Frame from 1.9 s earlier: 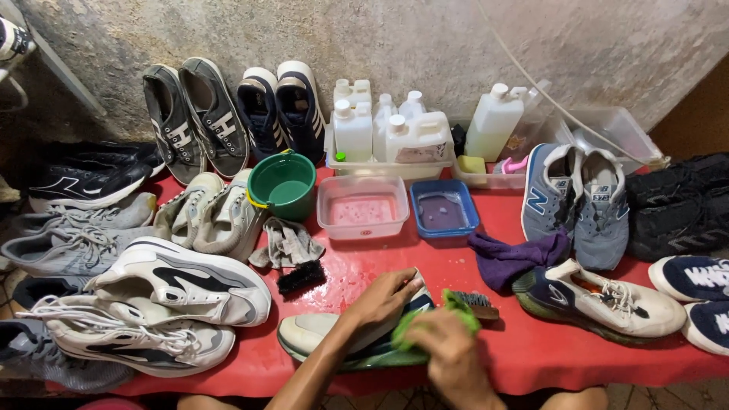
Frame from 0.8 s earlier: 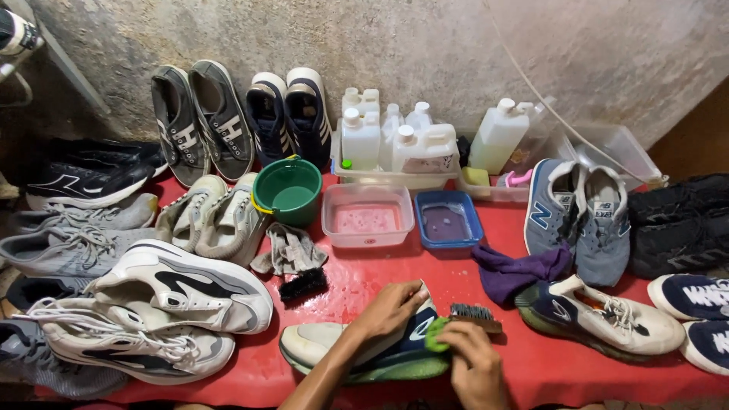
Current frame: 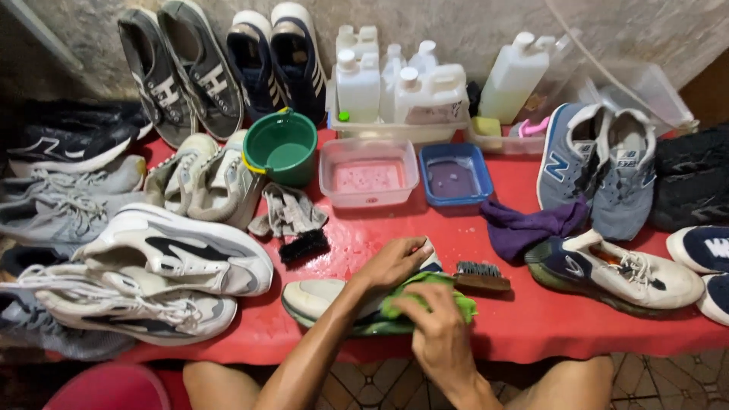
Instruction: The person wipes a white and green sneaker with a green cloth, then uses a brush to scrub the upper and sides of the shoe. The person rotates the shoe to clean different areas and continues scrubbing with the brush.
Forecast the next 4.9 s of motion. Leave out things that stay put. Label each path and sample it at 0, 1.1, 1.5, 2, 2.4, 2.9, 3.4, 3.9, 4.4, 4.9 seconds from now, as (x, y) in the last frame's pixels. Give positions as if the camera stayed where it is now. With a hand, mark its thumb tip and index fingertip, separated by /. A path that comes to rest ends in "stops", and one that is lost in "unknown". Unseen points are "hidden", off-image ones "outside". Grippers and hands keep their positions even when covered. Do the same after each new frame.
white and navy sneaker with green sole: (364, 302) (367, 296) (366, 300) (371, 301) (374, 322) (372, 342) (376, 340) (344, 337) (346, 338) (359, 331)
green cloth: (431, 298) (409, 320) (436, 288) (452, 284) (483, 351) (416, 341) (403, 353) (466, 349) (543, 289) (552, 300)
left hand: (433, 246)/(414, 260) (431, 245)/(416, 258) (432, 245)/(414, 259) (434, 248)/(415, 263) (440, 283)/(416, 298) (351, 310)/(375, 325) (365, 307)/(352, 339) (385, 321)/(372, 347) (388, 312)/(361, 342) (407, 284)/(393, 301)
right hand: (424, 316)/(397, 303) (398, 347)/(365, 326) (452, 305)/(420, 293) (465, 298)/(454, 280) (489, 336)/(482, 324) (442, 361)/(430, 350) (418, 380)/(407, 381) (479, 373)/(464, 362) (564, 300)/(542, 291) (401, 357)/(417, 299)

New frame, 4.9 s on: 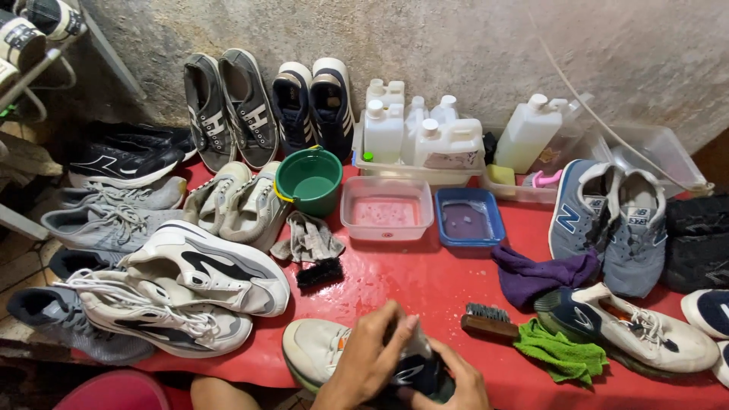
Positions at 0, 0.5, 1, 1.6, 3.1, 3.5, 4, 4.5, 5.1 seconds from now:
white and navy sneaker with green sole: (364, 360) (392, 353) (385, 316) (404, 317) (398, 304) (397, 306) (398, 310) (403, 315) (409, 318)
wooden scrub brush: (490, 321) (490, 321) (490, 321) (481, 318) (463, 211) (463, 211) (479, 194) (490, 228) (465, 356)
left hand: (414, 318)/(400, 333) (352, 386)/(350, 312) (387, 352)/(346, 319) (391, 334)/(377, 305) (388, 318)/(384, 289) (388, 319)/(384, 290) (385, 316)/(385, 288) (385, 323)/(389, 288) (421, 315)/(405, 271)
right hand: (403, 392)/(423, 335) (428, 370)/(438, 324) (480, 316)/(513, 298) (474, 328)/(498, 315) (463, 222)/(467, 201) (462, 220)/(466, 200) (475, 208)/(489, 191) (492, 251)/(499, 228) (470, 373)/(471, 344)

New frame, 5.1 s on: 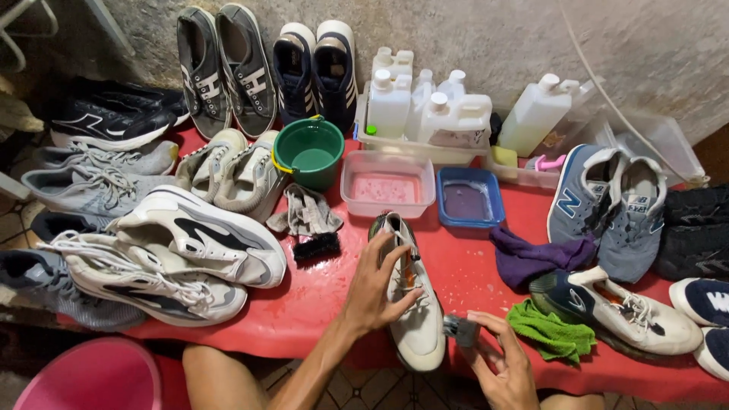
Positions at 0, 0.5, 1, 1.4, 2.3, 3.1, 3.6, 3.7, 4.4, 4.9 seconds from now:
wooden scrub brush: (461, 330) (429, 327) (424, 311) (411, 314) (428, 308) (442, 326) (453, 303) (439, 322) (459, 322) (469, 326)
left hand: (420, 289)/(407, 245) (423, 283)/(416, 241) (419, 276)/(405, 241) (417, 275)/(406, 243) (420, 279)/(414, 249) (421, 278)/(414, 249) (421, 277)/(411, 249) (421, 277)/(412, 249) (401, 266)/(402, 258) (422, 268)/(409, 247)
right hand: (466, 346)/(468, 319) (426, 351)/(425, 317) (412, 339)/(422, 309) (409, 342)/(414, 314) (420, 357)/(419, 324) (424, 374)/(426, 343) (434, 338)/(437, 311) (428, 348)/(430, 319) (433, 350)/(441, 323) (437, 346)/(445, 320)

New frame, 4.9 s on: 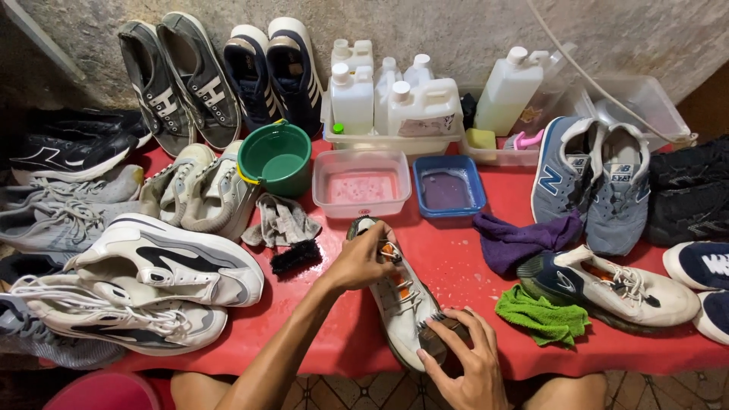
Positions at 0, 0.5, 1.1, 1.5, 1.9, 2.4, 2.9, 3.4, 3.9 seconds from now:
white and navy sneaker with green sole: (399, 294) (400, 293) (372, 294) (364, 293) (360, 298) (360, 296) (365, 296) (371, 298) (372, 302)
wooden scrub brush: (442, 335) (456, 318) (456, 271) (472, 272) (472, 272) (472, 272) (472, 272) (472, 272) hidden
left hand: (401, 270)/(387, 250) (413, 280)/(388, 249) (374, 285)/(405, 244) (381, 287)/(401, 264) (385, 299)/(402, 267) (376, 289)/(396, 265) (382, 290)/(381, 290) (362, 308)/(382, 257) (386, 316)/(359, 248)
right hand: (424, 350)/(428, 322) (442, 328)/(453, 304) (449, 264)/(465, 237) (500, 267)/(499, 222) (422, 269)/(414, 243) (416, 280)/(416, 272) (414, 304)/(420, 292) (423, 281)/(419, 278) (440, 247)/(430, 229)

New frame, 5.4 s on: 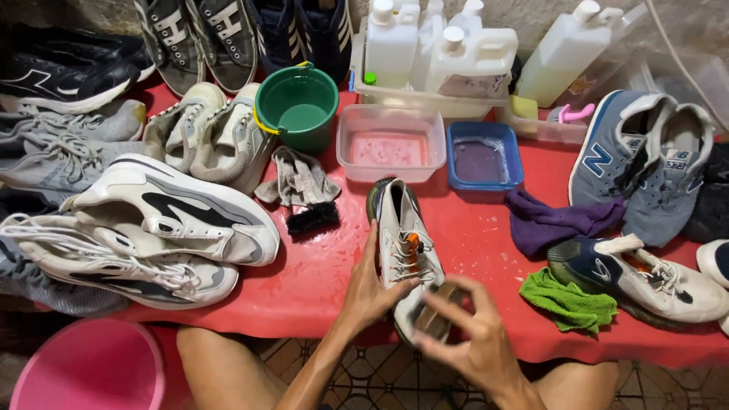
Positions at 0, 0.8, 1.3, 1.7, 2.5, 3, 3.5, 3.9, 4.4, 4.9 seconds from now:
white and navy sneaker with green sole: (406, 260) (410, 265) (407, 266) (386, 284) stops
wooden scrub brush: (439, 312) (495, 304) (514, 312) (487, 300) (446, 314) (448, 315) (470, 309) (468, 301) (453, 303) (442, 307)
black bristle brush: (313, 220) (313, 220) (304, 225) (298, 238) stops
left hand: (422, 280)/(372, 219) (419, 294)/(362, 247) (410, 256)/(428, 245) (381, 305)/(404, 247) (386, 301)/(405, 249) (383, 297)/(406, 247) (409, 313)/(407, 246) (406, 310)/(405, 246) (391, 290)/(407, 247) (385, 291)/(407, 246)
right hand: (417, 337)/(428, 293) (494, 313)/(496, 285) (510, 324)/(519, 293) (459, 319)/(475, 291) (432, 330)/(437, 301) (433, 330)/(434, 308) (451, 329)/(450, 307) (445, 317)/(450, 296) (436, 317)/(437, 295) (429, 321)/(432, 298)

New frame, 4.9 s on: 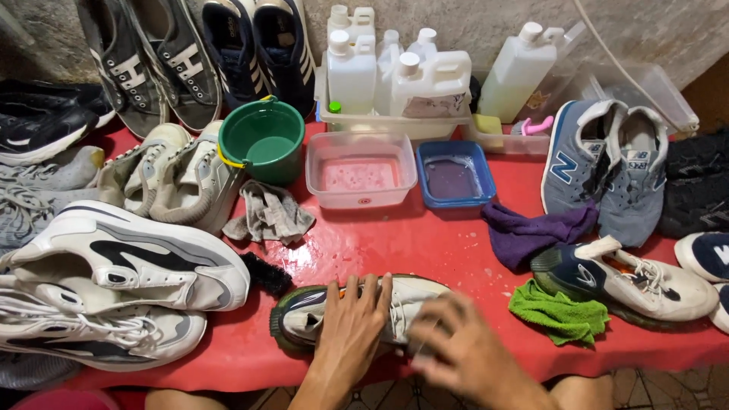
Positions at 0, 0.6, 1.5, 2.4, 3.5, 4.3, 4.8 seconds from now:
white and navy sneaker with green sole: (367, 314) (366, 315) (366, 317) (366, 313) (373, 317) (373, 292) (372, 286)
wooden scrub brush: (427, 334) (463, 308) (443, 340) (455, 310) (461, 314) (450, 313) (434, 302)
left hand: (368, 323)/(385, 272) (369, 325)/(386, 271) (372, 321)/(388, 274) (374, 318)/(389, 272) (400, 351)/(394, 275) (407, 272)/(369, 285) (394, 249)/(365, 273)
right hand: (417, 351)/(417, 325) (436, 337)/(439, 308) (436, 367)/(433, 344) (425, 337)/(429, 310) (444, 332)/(450, 293) (431, 336)/(437, 304) (412, 320)/(418, 292)

